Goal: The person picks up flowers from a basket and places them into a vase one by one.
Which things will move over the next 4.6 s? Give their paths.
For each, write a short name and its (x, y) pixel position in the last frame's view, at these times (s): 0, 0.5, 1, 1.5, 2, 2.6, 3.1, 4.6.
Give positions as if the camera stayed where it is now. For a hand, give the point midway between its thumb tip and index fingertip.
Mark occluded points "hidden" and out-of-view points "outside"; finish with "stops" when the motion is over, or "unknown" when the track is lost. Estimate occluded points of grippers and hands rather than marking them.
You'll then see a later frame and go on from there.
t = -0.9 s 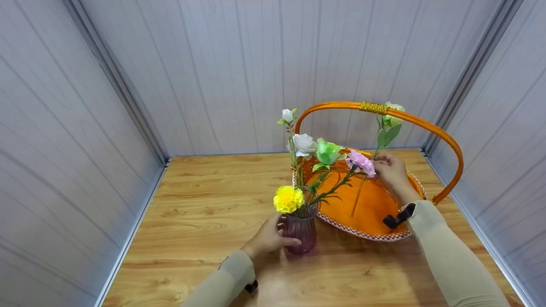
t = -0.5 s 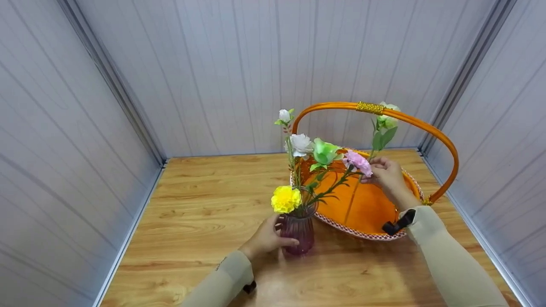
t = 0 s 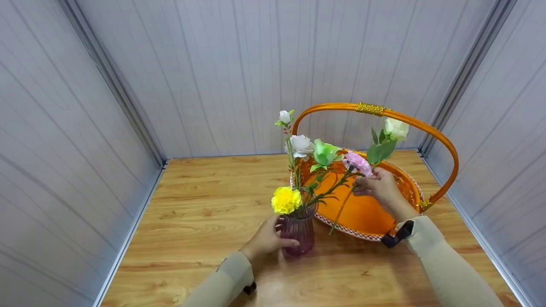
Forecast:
cream-white rose with leafy stem: (374, 160) (372, 169) (371, 174) (374, 175) (384, 174) (400, 169) (409, 166) (360, 171)
right hand: (356, 175) (349, 185) (344, 193) (345, 197) (353, 193) (369, 183) (373, 180) (326, 192)

